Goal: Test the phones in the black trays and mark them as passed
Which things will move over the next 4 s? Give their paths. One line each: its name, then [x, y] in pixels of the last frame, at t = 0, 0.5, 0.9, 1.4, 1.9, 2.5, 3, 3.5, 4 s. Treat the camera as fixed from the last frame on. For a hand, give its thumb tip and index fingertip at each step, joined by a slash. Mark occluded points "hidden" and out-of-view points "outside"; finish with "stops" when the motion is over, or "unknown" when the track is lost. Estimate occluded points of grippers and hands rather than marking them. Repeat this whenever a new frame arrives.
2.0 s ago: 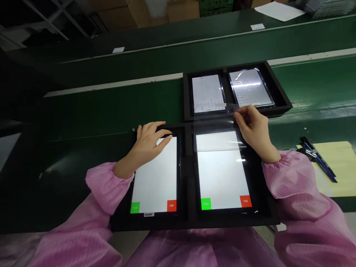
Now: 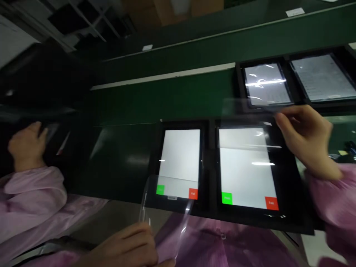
clear protective screen film: [250, 125] [240, 170] stops
clear protective screen film: hidden [158, 204] [163, 169] [178, 164] [176, 124] [178, 166] stops

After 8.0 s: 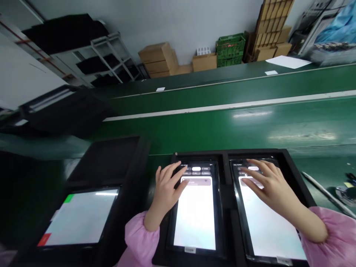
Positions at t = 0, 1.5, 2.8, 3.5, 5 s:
black foam tray with two tablets: [229, 205] [229, 205] [228, 205] [223, 130] [258, 133]
left hand: [183, 177]/[187, 169] [204, 181]/[202, 170] [165, 262]/[153, 223] [193, 147]/[189, 142] outside
right hand: [245, 177]/[240, 169] [292, 182]/[276, 173] outside/[331, 247] [263, 144]/[260, 145] unknown

